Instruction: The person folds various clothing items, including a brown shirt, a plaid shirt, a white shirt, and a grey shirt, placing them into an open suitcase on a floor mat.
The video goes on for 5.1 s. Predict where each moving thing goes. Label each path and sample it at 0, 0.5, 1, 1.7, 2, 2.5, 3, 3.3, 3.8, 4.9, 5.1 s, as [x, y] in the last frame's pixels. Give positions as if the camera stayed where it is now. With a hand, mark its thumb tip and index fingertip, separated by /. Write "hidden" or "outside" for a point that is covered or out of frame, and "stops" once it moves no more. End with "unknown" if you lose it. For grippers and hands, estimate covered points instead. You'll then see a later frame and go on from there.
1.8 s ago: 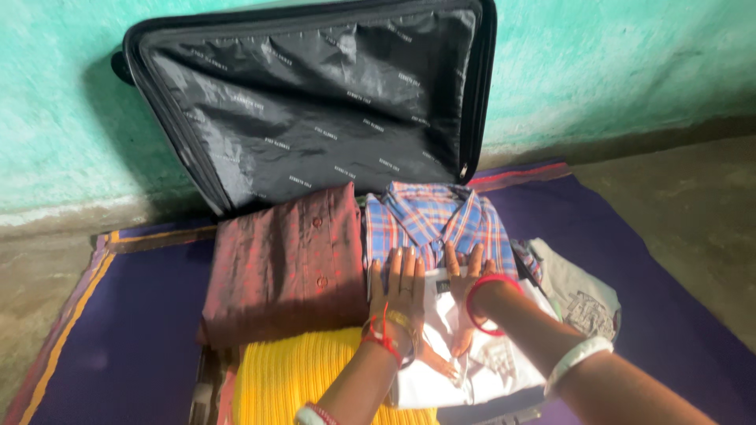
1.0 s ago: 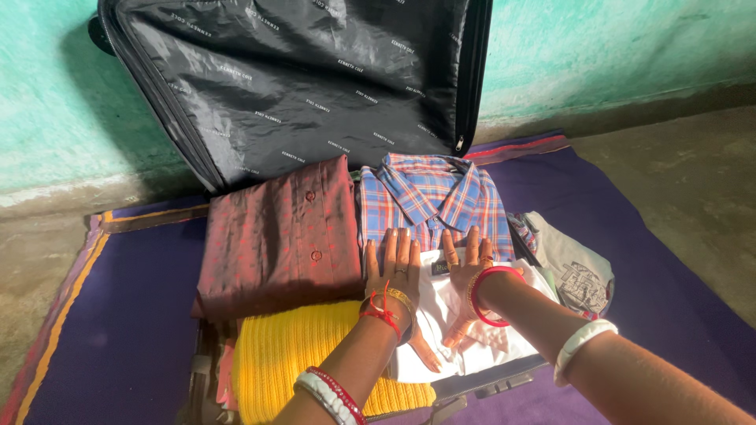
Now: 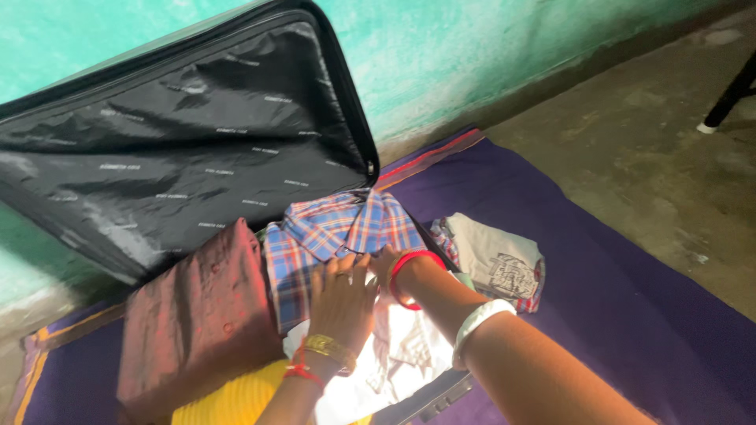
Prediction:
grey printed T-shirt: [497, 260] [497, 260] [490, 254] [486, 247] [503, 219] [385, 187] [261, 223] [243, 238] [300, 251] [323, 260] [325, 262]
left hand: [376, 298]/[371, 274] [478, 280]/[485, 268] [494, 286]/[497, 272] [486, 279]/[491, 267] [498, 258]/[485, 221] [358, 174]/[351, 150] [195, 189]/[236, 199] [165, 199]/[214, 197] [199, 211]/[224, 231] [323, 272]/[300, 255] [293, 255]/[280, 246]
right hand: [380, 296]/[369, 265] [503, 266]/[500, 253] [498, 300]/[522, 282] [506, 258]/[512, 273] [506, 203]/[500, 197] [369, 112]/[357, 136] [154, 203]/[215, 155] [185, 239]/[208, 196] [327, 210]/[332, 203] [335, 263]/[357, 230] [345, 246]/[362, 222]

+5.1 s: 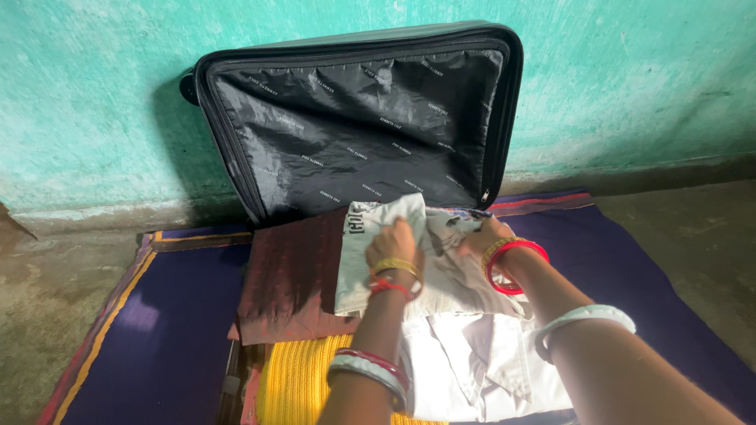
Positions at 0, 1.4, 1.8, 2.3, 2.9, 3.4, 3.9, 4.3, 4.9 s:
grey printed T-shirt: [430, 260] [399, 273] [377, 272] [398, 275] [385, 277] [390, 281] [386, 281] stops
left hand: [411, 242]/[402, 230] [351, 280]/[332, 257] [210, 260]/[188, 253] [398, 264]/[389, 247] [463, 319]/[465, 308] [479, 355]/[468, 318] [465, 297]/[460, 281] [454, 278]/[450, 256] [463, 276]/[468, 262]
right hand: [457, 251]/[475, 236] [458, 302]/[440, 263] [465, 307]/[452, 266] [468, 303]/[459, 275] [508, 312]/[488, 282] [575, 337]/[563, 307] [527, 304]/[535, 277] [524, 287]/[531, 257] [493, 289]/[500, 285]

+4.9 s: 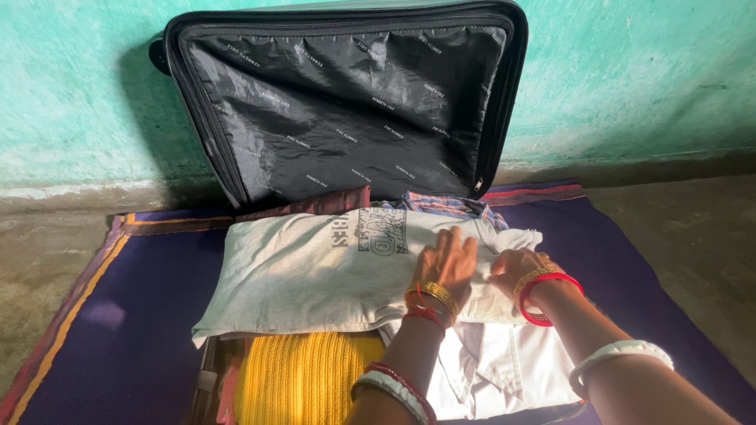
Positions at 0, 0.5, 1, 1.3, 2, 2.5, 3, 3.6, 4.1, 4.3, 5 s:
grey printed T-shirt: [372, 270] [370, 270] [367, 271] [349, 267] [321, 268] [318, 265] [398, 271] [399, 269] [391, 271] stops
left hand: [458, 264]/[464, 250] [485, 299]/[489, 259] [488, 276]/[480, 250] [430, 196]/[431, 203] [303, 232]/[298, 240] [302, 254]/[279, 237] [390, 257]/[389, 247] [426, 221]/[427, 233] [399, 244]/[390, 218] [404, 244]/[398, 211] [443, 304]/[399, 223]
right hand: [489, 279]/[495, 274] [524, 298]/[549, 303] [520, 266]/[537, 279] [464, 213]/[469, 219] [395, 228]/[399, 222] [384, 256]/[402, 256] [494, 240]/[512, 235] [517, 233]/[527, 241] [427, 274]/[440, 244] [419, 266]/[435, 237] [463, 273]/[518, 253]

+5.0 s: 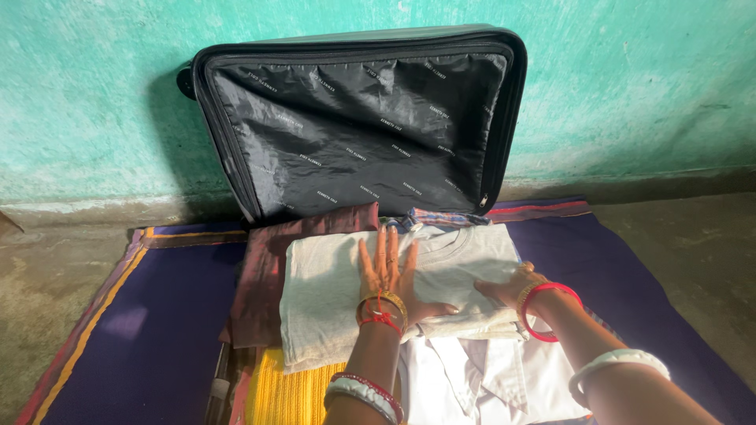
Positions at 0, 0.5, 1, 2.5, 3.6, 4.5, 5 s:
grey printed T-shirt: [404, 286] [397, 288] [346, 289] [377, 223] [408, 272] [401, 286] [401, 286]
left hand: [453, 315]/[410, 237] [416, 274]/[402, 243] [318, 203]/[337, 223] [387, 239]/[377, 219] [361, 231]/[354, 216] [343, 234]/[356, 230] [350, 239]/[354, 238]
right hand: [472, 287]/[526, 268] [469, 247]/[482, 251] [331, 248]/[328, 254] [409, 186]/[395, 204] [427, 253]/[435, 252] [413, 264]/[435, 270] [416, 262]/[437, 268]

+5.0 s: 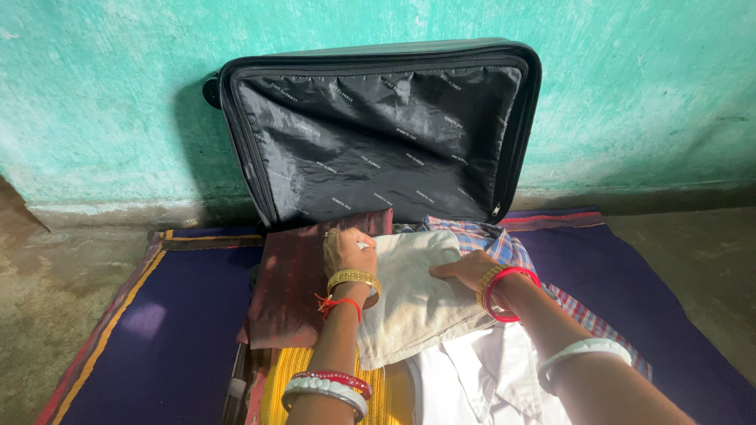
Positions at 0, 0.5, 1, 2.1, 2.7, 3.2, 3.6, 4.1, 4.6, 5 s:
grey printed T-shirt: [416, 295] [415, 288] [414, 287] [424, 270] [422, 266] [420, 262] [447, 229] [423, 213] [422, 234] [414, 260]
left hand: [366, 248]/[371, 247] [355, 218]/[357, 251] [364, 239]/[356, 249] [399, 264]/[366, 264] [391, 261]/[373, 268] [383, 228]/[377, 244] [415, 180]/[417, 185] [405, 157]/[412, 181] [340, 162]/[354, 179] [348, 166]/[362, 185]
right hand: [431, 273]/[451, 279] [437, 260]/[453, 266] [438, 262]/[458, 271] [448, 268]/[469, 269] [431, 268]/[452, 229] [397, 281]/[422, 244] [434, 185]/[431, 205] [426, 164]/[419, 180] [489, 176]/[488, 197] [434, 227]/[452, 198]

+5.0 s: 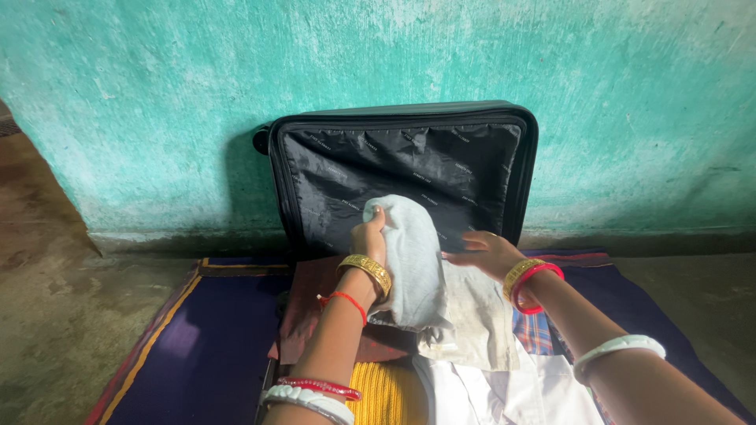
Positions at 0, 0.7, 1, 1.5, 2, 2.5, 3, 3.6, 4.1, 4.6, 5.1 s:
grey printed T-shirt: [431, 289] [444, 296] [449, 297] [449, 297] [439, 273] [435, 271] [440, 271] [422, 277] [418, 297] [434, 303] [435, 310]
left hand: [377, 205]/[387, 222] [391, 216]/[395, 238] [395, 243]/[379, 232] [454, 291]/[429, 214] [394, 190]/[408, 195] [360, 172]/[383, 185] [378, 186]/[391, 218] [403, 181]/[384, 204] [408, 202]/[400, 219] [397, 213]/[397, 223] [434, 210]/[424, 239]
right hand: [450, 261]/[467, 236] [453, 270]/[445, 272] [482, 241]/[474, 251] [466, 193]/[452, 210] [450, 221]/[426, 216] [465, 214]/[455, 227] [460, 194]/[441, 213] [436, 153]/[423, 164] [408, 213]/[396, 203] [426, 215]/[420, 215] [438, 217]/[427, 227]

